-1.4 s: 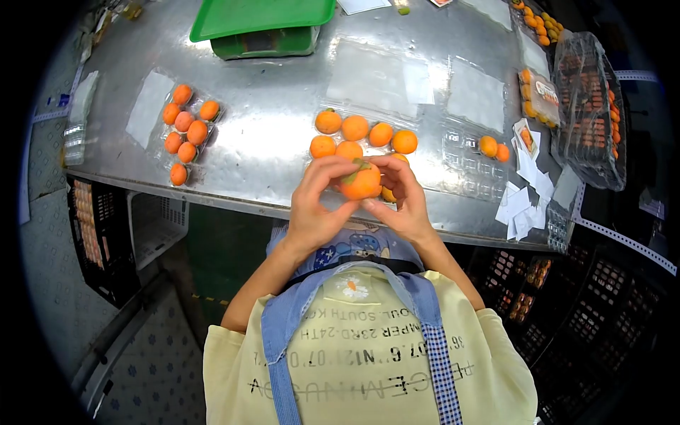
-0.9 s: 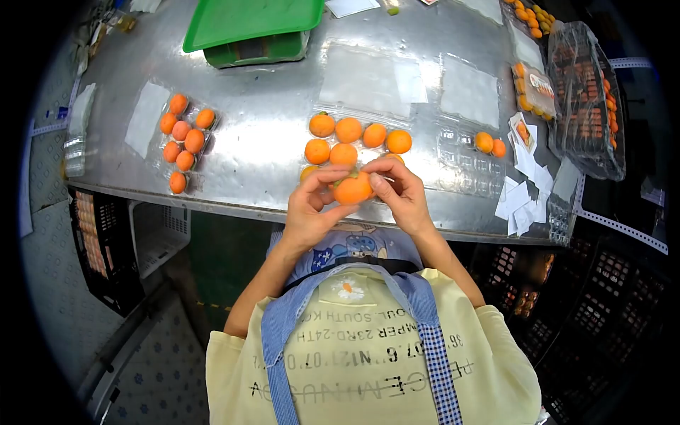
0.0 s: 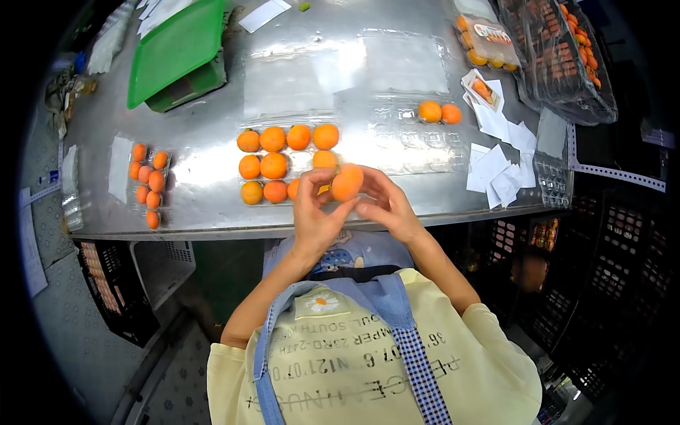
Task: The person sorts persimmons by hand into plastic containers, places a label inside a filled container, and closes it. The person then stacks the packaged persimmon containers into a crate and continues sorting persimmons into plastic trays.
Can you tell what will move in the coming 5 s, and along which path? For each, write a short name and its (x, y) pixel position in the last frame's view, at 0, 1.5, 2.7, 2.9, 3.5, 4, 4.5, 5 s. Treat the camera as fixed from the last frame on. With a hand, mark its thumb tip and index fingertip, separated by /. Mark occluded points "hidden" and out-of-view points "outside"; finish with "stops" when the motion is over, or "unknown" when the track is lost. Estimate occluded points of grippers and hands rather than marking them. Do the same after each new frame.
orange persimmon: (346, 183) (434, 146) (424, 148) stops
yellow-orange persimmon: (325, 136) (325, 136) (325, 136) (325, 136) (324, 137) (326, 137) (300, 162) (302, 174)
left hand: (356, 198)/(331, 174) (395, 187)/(402, 174) (384, 196)/(396, 183) (366, 198)/(373, 185) (285, 208)/(287, 200) (295, 185)/(300, 178) (296, 173)/(292, 141) (296, 185)/(296, 151)
right hand: (357, 207)/(356, 168) (439, 156)/(447, 131) (432, 158)/(435, 137) (392, 159)/(392, 137) (324, 147)/(322, 124) (332, 147)/(330, 126) (303, 167)/(303, 143) (311, 165)/(308, 157)

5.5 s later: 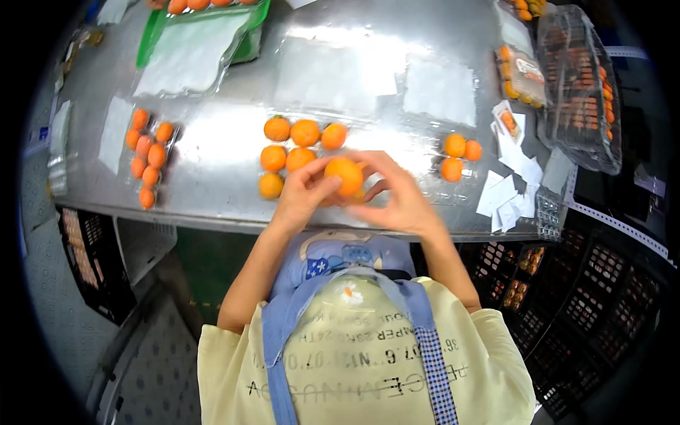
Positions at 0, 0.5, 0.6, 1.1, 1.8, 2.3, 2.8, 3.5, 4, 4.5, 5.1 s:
yellow-orange persimmon: (343, 176) (635, 104) (629, 101) hidden hidden hidden hidden hidden hidden hidden hidden
orange persimmon: (334, 136) (334, 136) (334, 136) (333, 137) (333, 164) (336, 167) (336, 174) (312, 186) (299, 189) (303, 187) (406, 138)
left hand: (340, 181)/(342, 159) (313, 170)/(311, 149) (281, 161)/(278, 144) (258, 160)/(260, 150) (331, 184)/(326, 140) (334, 187)/(333, 149) (336, 189)/(332, 151) (294, 170)/(315, 161) (288, 155)/(308, 167) (293, 153)/(314, 164) (322, 158)/(330, 149)
right hand: (353, 202)/(353, 155) (637, 127)/(618, 98) (625, 113)/(608, 90) (339, 148)/(340, 119) (347, 153)/(341, 158) (331, 182)/(333, 149) (348, 156)/(332, 153) (346, 169)/(334, 162) (317, 194)/(315, 176) (319, 197)/(320, 172) (398, 153)/(413, 126)

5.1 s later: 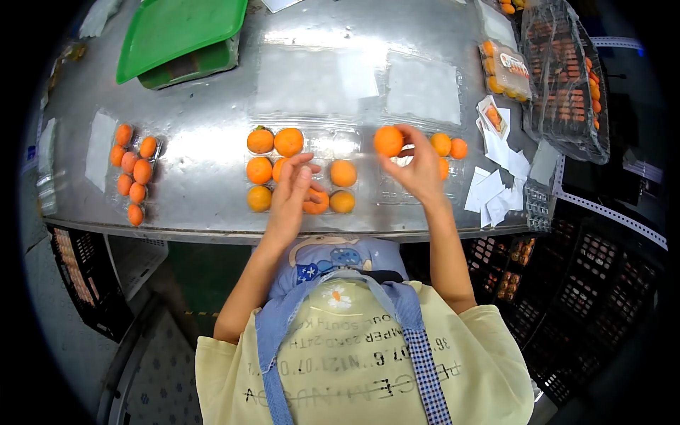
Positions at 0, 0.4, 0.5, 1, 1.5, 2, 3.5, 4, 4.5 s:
orange persimmon: (389, 141) (425, 139) (421, 141) stops
orange persimmon: (316, 202) (316, 202) (316, 202) (316, 202) (316, 202) (316, 202) (310, 202) (303, 207) (282, 198)
left hand: (305, 168)/(313, 157) (299, 173)/(303, 165) (302, 173)/(306, 166) (299, 175)/(304, 167) (267, 173)/(272, 165) (243, 188)/(244, 180) (309, 225)/(299, 185) (286, 201)/(303, 184) (255, 182)/(291, 182)
right hand: (381, 157)/(395, 129) (424, 148)/(434, 128) (423, 150)/(430, 131) (421, 151)/(429, 132) (362, 182)/(364, 154) (329, 211)/(323, 189) (315, 196)/(311, 186) (311, 200)/(308, 189) (312, 194)/(307, 188)

